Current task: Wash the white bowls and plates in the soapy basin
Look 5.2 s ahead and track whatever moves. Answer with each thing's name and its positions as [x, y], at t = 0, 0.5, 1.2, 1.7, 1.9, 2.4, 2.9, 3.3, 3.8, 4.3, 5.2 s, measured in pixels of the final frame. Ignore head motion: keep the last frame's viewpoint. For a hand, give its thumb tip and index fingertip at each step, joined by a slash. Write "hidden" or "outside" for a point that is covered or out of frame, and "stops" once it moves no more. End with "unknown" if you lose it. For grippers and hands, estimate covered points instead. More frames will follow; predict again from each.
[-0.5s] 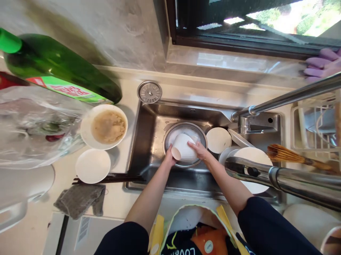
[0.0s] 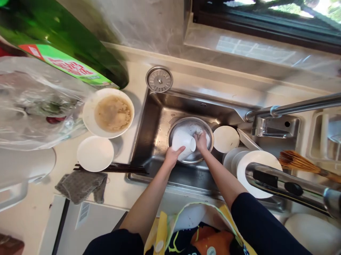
soapy dishcloth: [197, 135] [190, 135] [187, 136] [187, 135] [180, 142] [189, 160] [190, 134] [190, 134] [180, 140] [179, 137] [192, 145]
left hand: [184, 147]/[182, 144] [186, 147]/[184, 145] [188, 149]/[187, 148] [188, 148]/[186, 147] [186, 147]/[186, 146] [188, 149]/[188, 147] [184, 146]/[185, 144] [183, 142]/[182, 143] [184, 144]/[184, 143] [182, 141]/[183, 144] [193, 153]/[192, 143]
right hand: [195, 135]/[198, 132] [194, 139]/[189, 133] [189, 133]/[186, 132] [188, 133]/[186, 131] [181, 140]/[180, 133] [189, 140]/[185, 142] [189, 129]/[189, 135] [192, 140]/[190, 132] [184, 139]/[181, 135] [182, 135]/[179, 134] [197, 139]/[194, 139]

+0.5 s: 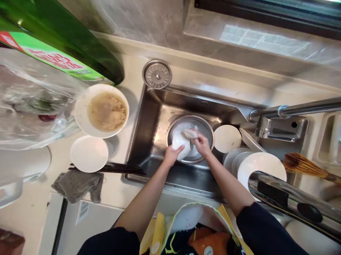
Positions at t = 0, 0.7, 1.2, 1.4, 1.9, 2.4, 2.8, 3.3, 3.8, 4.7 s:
soapy dishcloth: [190, 134] [187, 135] [186, 134] [179, 142] [189, 160] [190, 133] [190, 133] [179, 139] [178, 136] [191, 144]
left hand: [185, 147]/[183, 144] [187, 149]/[186, 147] [187, 148]/[186, 147] [186, 146]/[185, 146] [187, 149]/[187, 147] [183, 146]/[185, 144] [182, 142]/[181, 142] [183, 144]/[184, 143] [181, 141]/[183, 143] [193, 153]/[192, 142]
right hand: [193, 138]/[188, 132] [189, 133]/[185, 131] [188, 132]/[185, 130] [181, 140]/[179, 132] [188, 139]/[184, 141] [189, 127]/[189, 134] [192, 139]/[190, 131] [183, 139]/[180, 134] [181, 134]/[179, 133] [197, 138]/[194, 138]

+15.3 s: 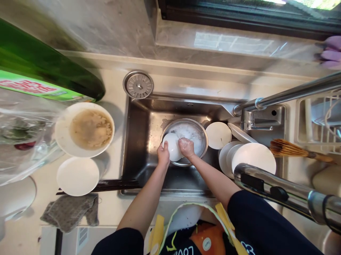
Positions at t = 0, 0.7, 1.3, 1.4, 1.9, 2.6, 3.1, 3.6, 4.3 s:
small white bowl: [173, 147] [174, 145] [176, 150] [177, 148] [176, 151] [177, 145] [181, 149] [176, 145] [176, 145]
soapy dishcloth: [181, 146] [187, 138] [171, 141] [173, 139] [171, 143] [191, 146] [189, 142] [187, 138] [185, 144]
left hand: [167, 141]/[169, 140] [169, 141]/[170, 141] [175, 144]/[175, 141] [175, 144]/[176, 141] [174, 143]/[176, 141] [169, 140]/[171, 138] [175, 146]/[178, 143] stops
right hand: [179, 140]/[178, 144] [187, 140]/[183, 134] [172, 143]/[169, 136] [177, 134]/[174, 132] [172, 142]/[169, 136] [185, 139]/[183, 142] unknown

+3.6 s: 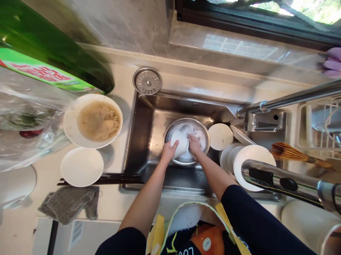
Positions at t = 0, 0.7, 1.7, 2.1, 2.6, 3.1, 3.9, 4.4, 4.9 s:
small white bowl: [179, 143] [179, 144] [176, 149] [180, 144] [180, 146] [177, 146] [186, 142] [190, 138] [188, 139]
soapy dishcloth: [189, 137] [187, 143] [172, 141] [193, 144] [190, 134] [184, 137] [199, 151] [201, 156] [196, 151]
left hand: [179, 141]/[178, 142] [179, 142]/[179, 143] [174, 140]/[177, 142] [168, 139]/[172, 139] [174, 140]/[176, 141] [171, 140]/[173, 141] [190, 149]/[189, 146] [192, 150]/[190, 142] [184, 143]/[178, 133]
right hand: [190, 140]/[187, 134] [182, 130]/[179, 131] [177, 142]/[173, 137] [194, 144]/[193, 137] [190, 131]/[188, 131] [187, 141]/[183, 136] [203, 145]/[201, 143] [206, 151]/[204, 148] [196, 144]/[196, 140]

